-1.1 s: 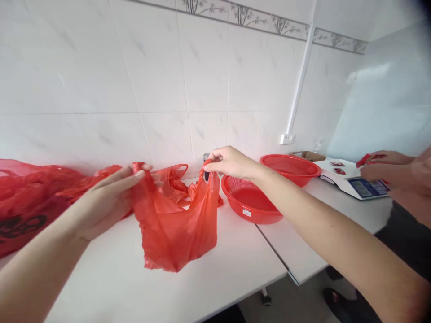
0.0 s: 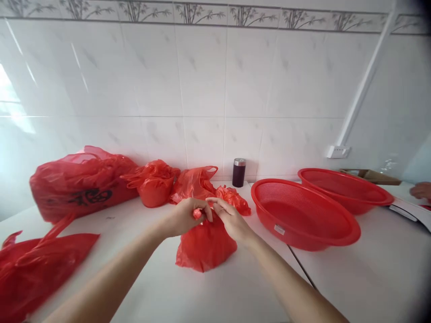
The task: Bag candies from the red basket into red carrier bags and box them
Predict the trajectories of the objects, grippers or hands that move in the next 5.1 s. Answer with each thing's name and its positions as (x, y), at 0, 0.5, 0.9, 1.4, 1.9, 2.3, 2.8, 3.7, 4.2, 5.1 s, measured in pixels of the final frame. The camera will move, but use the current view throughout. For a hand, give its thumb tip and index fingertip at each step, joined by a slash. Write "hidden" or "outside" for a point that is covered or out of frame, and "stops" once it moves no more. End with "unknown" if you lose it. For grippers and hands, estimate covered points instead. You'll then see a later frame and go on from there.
red carrier bag: (204, 242) (199, 259) (201, 245) (204, 247) (208, 243) (205, 237) (213, 250) (110, 266) (48, 275) (28, 280)
left hand: (203, 219)/(210, 224) (200, 219)/(208, 215) (176, 222)/(180, 230) (189, 218)/(192, 222) (193, 220)/(192, 225) (181, 221)/(181, 226) (208, 231)/(211, 226) unknown
right hand: (213, 202)/(205, 200) (211, 225)/(211, 227) (229, 226)/(232, 235) (211, 228)/(216, 230) (226, 229)/(222, 228) (226, 220)/(229, 230) (230, 221)/(230, 228) (226, 227)/(229, 225) (224, 229)/(228, 228) (224, 231)/(227, 230)

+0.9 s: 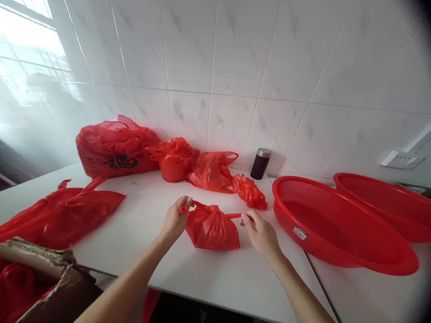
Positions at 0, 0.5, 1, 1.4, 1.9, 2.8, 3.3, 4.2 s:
red carrier bag: (212, 229) (214, 231) (217, 227) (215, 221) (222, 236) (131, 225) (86, 220) (72, 219)
left hand: (191, 201)/(194, 210) (203, 200)/(205, 204) (206, 203)/(204, 207) (194, 201)/(194, 205) (220, 217)/(224, 212) unknown
right hand: (244, 217)/(246, 227) (224, 215)/(229, 218) (237, 219)/(233, 216) (239, 210)/(241, 220) (244, 213)/(243, 218) (238, 217)/(242, 216) (236, 219)/(240, 218) (235, 220)/(239, 220)

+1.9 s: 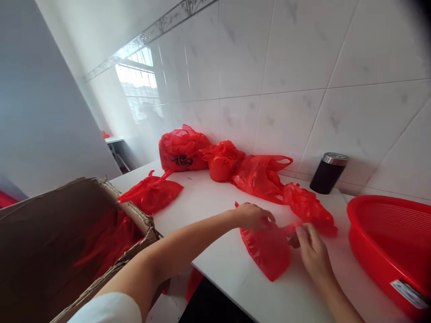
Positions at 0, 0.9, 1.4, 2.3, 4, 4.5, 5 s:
red carrier bag: (266, 244) (180, 206) (161, 198) (155, 196) hidden hidden hidden
right hand: (298, 226)/(295, 233) (289, 230)/(293, 230) (285, 231)/(290, 232) (284, 233)/(289, 233) outside unknown

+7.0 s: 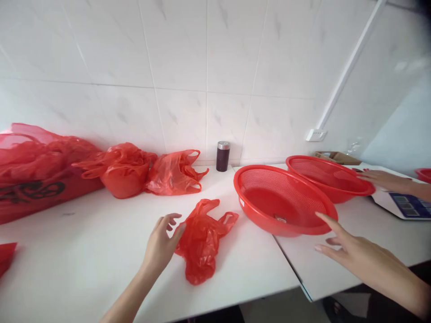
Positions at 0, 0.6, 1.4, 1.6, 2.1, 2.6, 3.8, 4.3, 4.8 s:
red carrier bag: (202, 240) (190, 258) (185, 216) (190, 225) (191, 220) (185, 235) (213, 272) (217, 261) (220, 252)
handful of red and white wrapped candies: hidden hidden hidden hidden hidden hidden hidden (246, 197) (259, 179)
left hand: (186, 226)/(184, 220) (173, 234)/(173, 236) (121, 237)/(104, 234) (181, 246)/(187, 238) (145, 250)/(165, 243) (151, 227)/(158, 227) (172, 254)/(191, 239) unknown

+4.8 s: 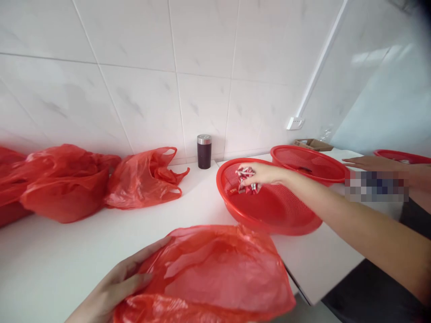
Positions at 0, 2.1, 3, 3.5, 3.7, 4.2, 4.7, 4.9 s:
red carrier bag: (209, 274) hidden outside outside outside outside outside outside
right hand: (241, 186)/(236, 177) (230, 202)/(226, 199) (241, 184)/(253, 192) (145, 197)/(149, 187) (35, 201)/(37, 186) unknown

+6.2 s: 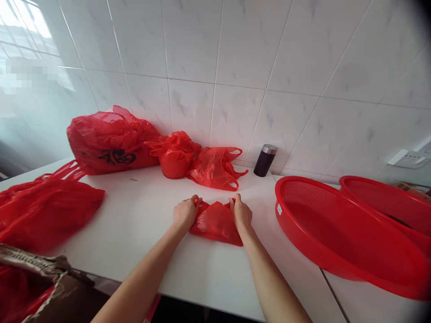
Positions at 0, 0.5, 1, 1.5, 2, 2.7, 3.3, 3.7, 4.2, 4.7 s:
red carrier bag: (215, 223) (217, 224) (214, 228) (214, 226) (213, 225) (205, 225) (211, 222) (210, 223) (205, 226) (205, 225)
left hand: (200, 199)/(198, 205) (204, 199)/(202, 203) (190, 218)/(201, 207) (207, 202)/(211, 199) (205, 197)/(200, 212) (179, 209)/(183, 215) (193, 208)/(199, 209) (194, 210)/(196, 213) (183, 208)/(184, 218) (205, 206)/(204, 207)
right hand: (232, 200)/(232, 201) (230, 202)/(233, 204) (233, 214)/(235, 209) (228, 201)/(230, 200) (229, 207)/(231, 200) (237, 197)/(240, 202) (222, 209)/(224, 211) (224, 211)/(225, 212) (234, 198)/(242, 206) (243, 194)/(248, 195)

